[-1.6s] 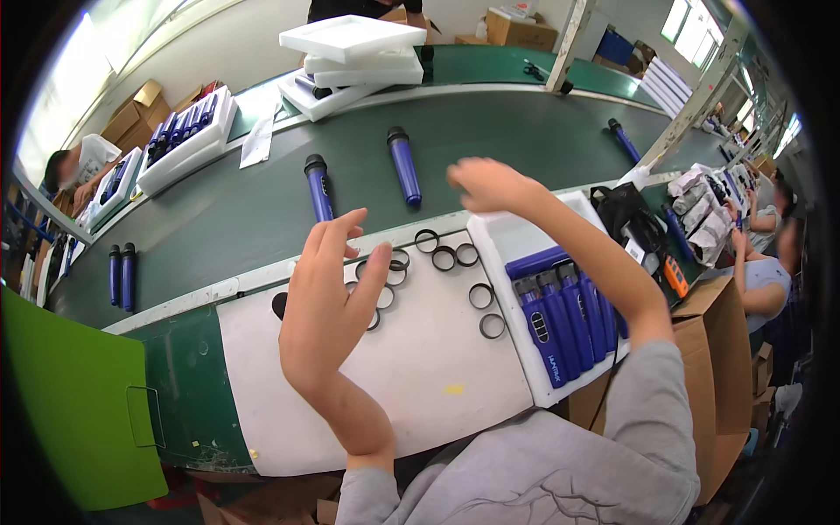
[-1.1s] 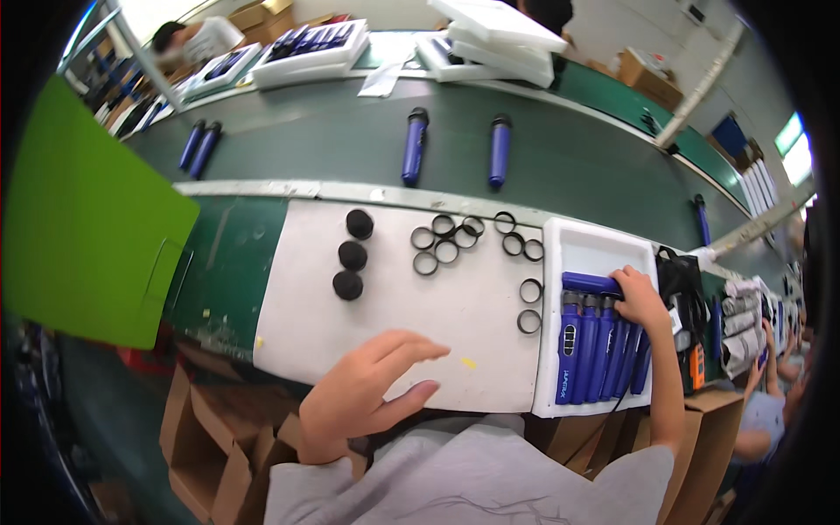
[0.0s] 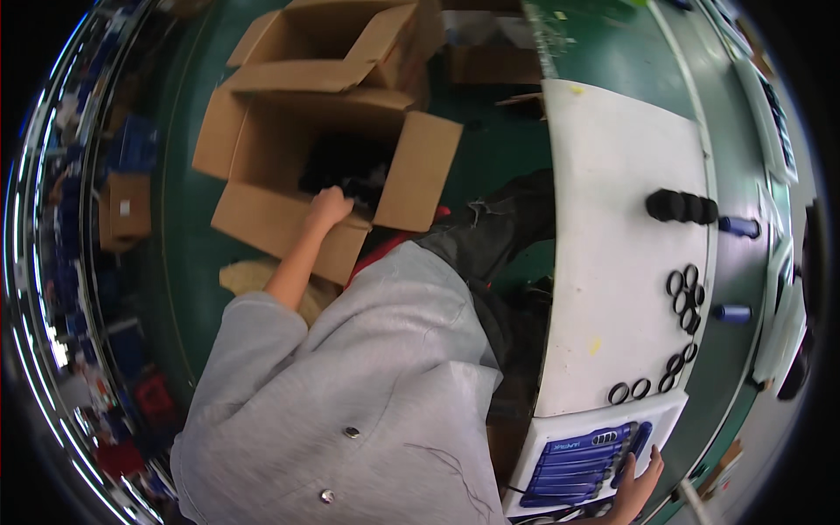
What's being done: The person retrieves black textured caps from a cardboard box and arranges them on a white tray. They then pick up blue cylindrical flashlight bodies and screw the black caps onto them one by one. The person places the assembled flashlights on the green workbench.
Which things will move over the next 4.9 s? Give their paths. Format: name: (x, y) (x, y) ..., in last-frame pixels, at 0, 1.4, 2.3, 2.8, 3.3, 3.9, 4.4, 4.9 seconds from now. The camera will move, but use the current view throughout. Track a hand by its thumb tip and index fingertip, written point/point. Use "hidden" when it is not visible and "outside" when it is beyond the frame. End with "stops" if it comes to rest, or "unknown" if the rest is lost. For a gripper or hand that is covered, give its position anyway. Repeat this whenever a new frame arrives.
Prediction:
small bunch of black caps: hidden hidden hidden (374, 180) (388, 163) (660, 193) (681, 283) hidden
left hand: (349, 200)/(338, 200) (392, 209)/(373, 192) (387, 206)/(375, 193) (381, 165)/(382, 170) (393, 194)/(398, 167) (643, 252)/(653, 218) (338, 157)/(325, 160) (320, 161)/(315, 170)
right hand: (631, 457)/(655, 446) (508, 333)/(503, 317) (539, 327)/(532, 311) (523, 334)/(522, 314) (514, 329)/(536, 277) (686, 286)/(700, 273) (677, 275)/(702, 269) (357, 188)/(368, 168)

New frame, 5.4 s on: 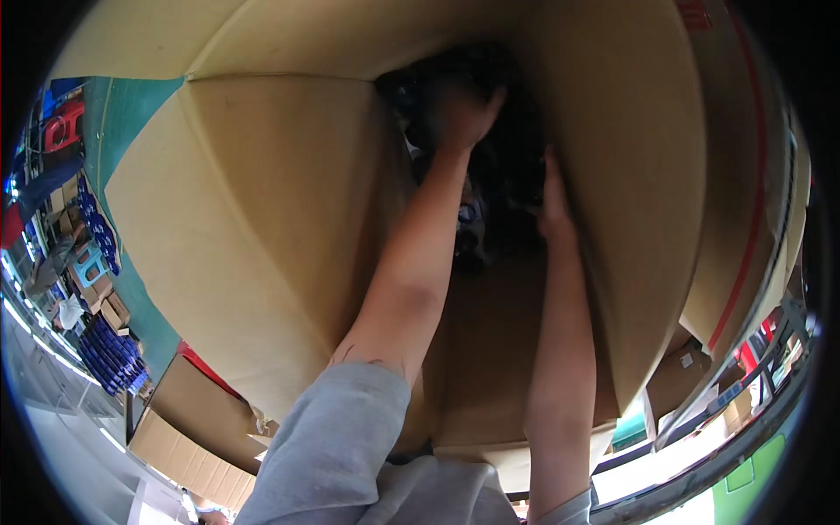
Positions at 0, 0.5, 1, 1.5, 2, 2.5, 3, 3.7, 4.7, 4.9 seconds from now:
large bunch of black caps: hidden (509, 146) (506, 165) (510, 171) (513, 177) (523, 190) (528, 327) outside outside hidden
left hand: (504, 96)/(483, 87) (514, 137)/(489, 135) (502, 152)/(486, 156) (514, 161)/(492, 159) (514, 166)/(495, 168) (534, 180)/(512, 170) (557, 434)/(522, 319) outside outside/(633, 517) outside/(636, 520)
right hand: (543, 147)/(546, 155) (530, 146)/(541, 155) (519, 162)/(538, 177) (527, 176)/(534, 191) (532, 179)/(532, 181) (548, 191)/(544, 185) (584, 329)/(533, 263) outside outside outside

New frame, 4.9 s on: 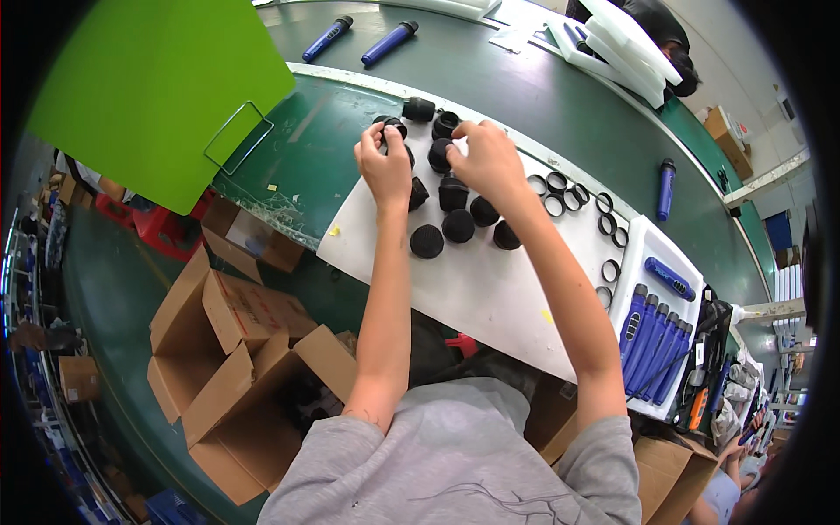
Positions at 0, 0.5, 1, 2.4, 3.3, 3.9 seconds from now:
black textured cap: (391, 130) (389, 128) (392, 117) (434, 105) (422, 117) (415, 125)
black textured cap: (419, 109) (419, 109) (419, 109) hidden (430, 130) (437, 127)
black textured cap: (446, 125) (457, 137) (452, 144) (473, 147) (469, 143) (479, 136)
left hand: (387, 127)/(378, 124) (381, 145)/(370, 131) (406, 123)/(388, 106) (451, 128)/(436, 92) (437, 151)/(427, 123) (433, 143)/(431, 96)
right hand: (451, 148)/(460, 138) (464, 136)/(464, 115) (462, 153)/(455, 127) (489, 158)/(495, 131) (460, 160)/(466, 139) (435, 182)/(444, 155)

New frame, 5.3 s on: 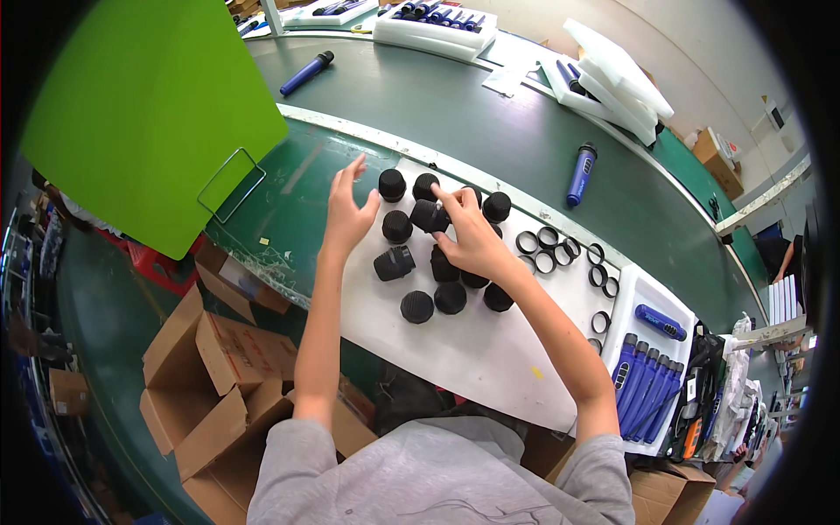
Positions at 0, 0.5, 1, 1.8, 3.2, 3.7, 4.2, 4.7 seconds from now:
black textured cap: (394, 262) (385, 266) (395, 269) hidden (395, 231) stops
black textured cap: (444, 265) (444, 265) (444, 265) (430, 265) (426, 234) stops
cluster of black rings: (546, 248) (546, 248) (546, 248) (546, 248) (546, 248) (546, 248) (554, 244) (607, 308)
left hand: (378, 197)/(370, 163) (394, 281)/(386, 251) (406, 273)/(426, 253) (432, 277)/(443, 245) (400, 308)/(344, 232) (511, 355)/(516, 317) (559, 265)/(552, 218) (604, 329)/(612, 278)
right hand: (437, 235)/(435, 193) (431, 241)/(433, 205) (470, 241)/(463, 217) (514, 274)/(520, 252) (532, 314)/(567, 274) (646, 393)/(651, 384) (644, 395)/(652, 383) (631, 366)/(637, 355)

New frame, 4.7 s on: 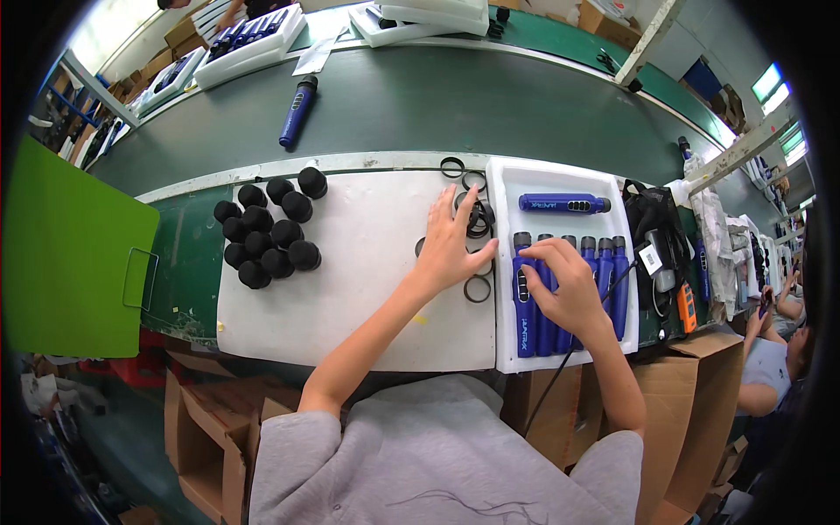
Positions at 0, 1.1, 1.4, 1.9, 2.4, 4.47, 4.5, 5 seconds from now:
blue cylindrical body: (564, 203) (564, 203) (564, 203) (564, 203) (564, 203) (374, 132) (369, 133) (329, 155)
black textured cap: (227, 213) (227, 213) (245, 202) (303, 155) (306, 156) (358, 161) (361, 162) (310, 184)
left hand: (493, 241)/(472, 185) (211, 217)/(223, 200) (214, 210)/(235, 187) (276, 181)/(296, 164) (295, 148)/(289, 137) (334, 132)/(369, 142) (335, 133)/(368, 144) (284, 147)/(318, 167)
right hand: (530, 270)/(530, 255) (311, 191)/(332, 152) (311, 169)/(327, 154) (353, 166)/(356, 161) (414, 138)/(411, 138) (408, 168)/(403, 144) (397, 172)/(395, 147) (418, 253)/(423, 225)

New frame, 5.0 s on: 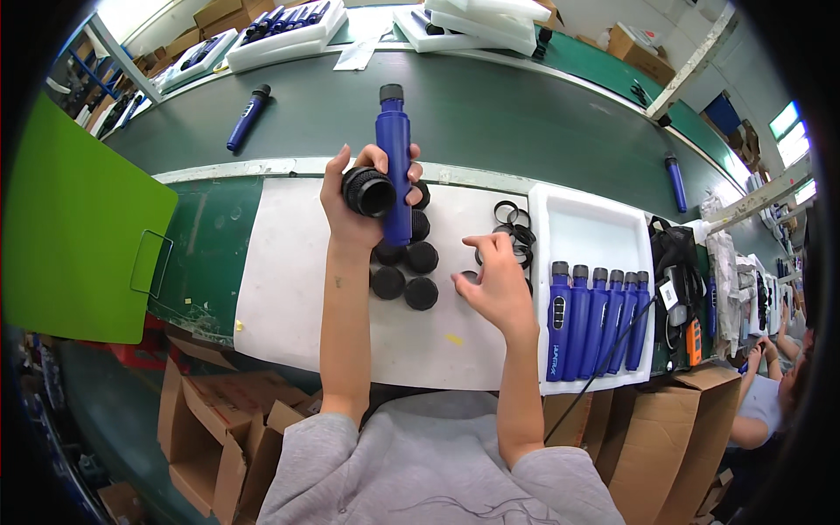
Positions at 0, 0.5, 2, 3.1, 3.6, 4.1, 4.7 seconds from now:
blue cylindrical body: (394, 164) (442, 194) (414, 211) (381, 165) (406, 162) stops
black textured cap: (369, 192) (395, 230) (544, 142) (434, 148) (449, 144) stops
black plastic ring: (467, 281) (521, 205) (429, 166) (407, 154) (421, 152) stops
left hand: (341, 147)/(377, 174) (386, 163)/(417, 230) (416, 187)/(449, 163) (411, 186)/(403, 142) (431, 179)/(419, 145) stops
right hand: (459, 272)/(466, 244) (531, 200)/(531, 191) (518, 160)/(538, 119) (445, 170)/(440, 126) (459, 162)/(455, 123) (456, 163)/(452, 123) (452, 155)/(457, 141)

